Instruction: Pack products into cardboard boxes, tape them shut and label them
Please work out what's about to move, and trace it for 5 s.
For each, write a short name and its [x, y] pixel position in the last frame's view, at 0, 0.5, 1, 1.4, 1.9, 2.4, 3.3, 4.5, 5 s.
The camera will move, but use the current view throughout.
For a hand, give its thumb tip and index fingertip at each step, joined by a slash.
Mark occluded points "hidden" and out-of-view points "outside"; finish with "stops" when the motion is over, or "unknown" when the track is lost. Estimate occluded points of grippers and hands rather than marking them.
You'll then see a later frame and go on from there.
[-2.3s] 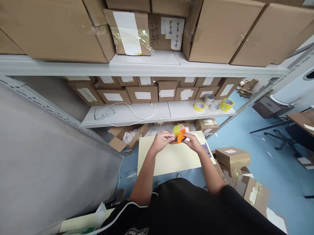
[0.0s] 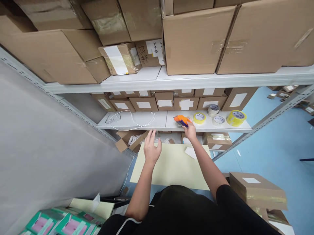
green product box with white lid: hidden outside outside outside outside outside outside [154, 156] [159, 158]
left hand: [158, 138]/[155, 129] [146, 145]/[143, 138] [133, 160]/[132, 153] [68, 229]/[66, 218] outside outside outside [152, 168]/[149, 154] [158, 165]/[157, 154]
right hand: [183, 124]/[184, 121] [182, 124]/[181, 118] [154, 144]/[153, 137] [99, 195]/[100, 183] outside outside outside [156, 160]/[157, 151] [160, 161]/[164, 157]

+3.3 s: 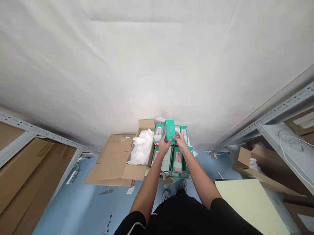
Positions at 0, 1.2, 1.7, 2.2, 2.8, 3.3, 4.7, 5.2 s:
green product box with white lid: [170, 131] outside outside outside [279, 228] [278, 232] [277, 232] [272, 228]
white tumbler cup: hidden hidden hidden hidden hidden hidden [280, 234] outside
left hand: [171, 139]/[167, 133] outside/[295, 227] outside/[287, 233] outside [297, 230]/[290, 223] [278, 233]/[284, 221] [269, 228]/outside [265, 225]/[279, 227]
right hand: [172, 136]/[173, 131] outside outside outside [275, 228]/outside [269, 228]/outside [269, 226]/[277, 234] outside

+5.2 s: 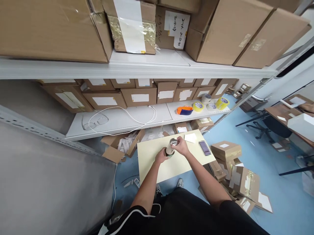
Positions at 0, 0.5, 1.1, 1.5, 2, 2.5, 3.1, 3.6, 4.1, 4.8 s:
white tumbler cup: [171, 146] [177, 140] [179, 140] [195, 138] [192, 138] [190, 139] [184, 143] [175, 146] [171, 149] hidden
left hand: [168, 158]/[167, 148] [170, 161]/[163, 144] [185, 141]/[175, 132] [204, 138]/[188, 124] [199, 136]/[179, 119] [195, 134]/[183, 121] [188, 140]/[180, 127] [177, 144]/[171, 134] [173, 152]/[170, 144] [169, 151]/[166, 148]
right hand: [173, 145]/[176, 141] [178, 134]/[182, 133] [188, 142]/[185, 132] [198, 152]/[198, 130] [196, 150]/[197, 130] [192, 150]/[194, 131] [185, 150]/[187, 133] [176, 151]/[177, 141] [171, 150]/[173, 153] [174, 152]/[173, 149]

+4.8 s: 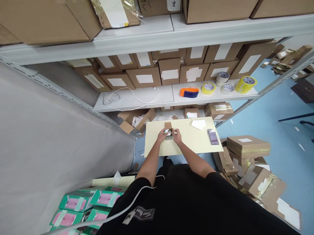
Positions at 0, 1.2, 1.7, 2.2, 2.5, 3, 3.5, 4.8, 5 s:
orange and blue tape dispenser: [189, 93] [189, 93] [189, 93] [189, 93] [189, 93] [187, 92] [181, 95] [197, 140] [196, 140]
green product box with white lid: [169, 133] [169, 134] [164, 131] [153, 125] [154, 125] stops
right hand: [173, 133]/[173, 131] [172, 135]/[173, 133] [165, 131]/[165, 127] [155, 125]/[157, 121] [173, 119]/[175, 114] [193, 97]/[193, 91] [185, 99]/[184, 95] [198, 143]/[199, 142] [197, 142]/[199, 138]

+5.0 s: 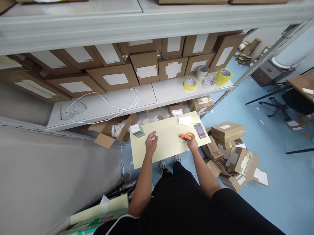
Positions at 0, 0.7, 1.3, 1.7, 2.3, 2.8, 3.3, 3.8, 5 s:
left hand: [157, 136]/[156, 132] [123, 178]/[115, 171] outside outside outside outside outside unknown
right hand: [188, 140]/[189, 136] [148, 146]/[144, 136] [123, 234]/[112, 215] outside outside outside unknown

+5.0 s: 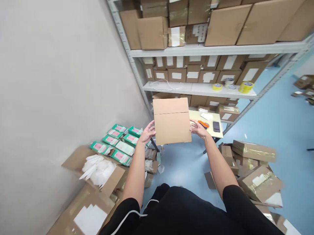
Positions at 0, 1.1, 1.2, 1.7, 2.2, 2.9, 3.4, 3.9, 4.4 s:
small foldable cardboard shipping box: [172, 121] [183, 109] [186, 112] [188, 111] [184, 109] stops
left hand: [156, 132]/[154, 121] [184, 110]/[180, 106] [187, 110]/[182, 107] [185, 102]/[180, 100] [179, 104]/[172, 100] [176, 107]/[170, 105] [177, 107]/[169, 104] [181, 109]/[178, 103] [177, 109]/[176, 105]
right hand: [190, 130]/[188, 120] [186, 117]/[187, 113] [190, 116]/[189, 115] [194, 116]/[193, 116] [193, 110]/[195, 111] [191, 109]/[193, 107] [190, 108]/[191, 109] [189, 107]/[188, 109] [189, 104]/[190, 105]

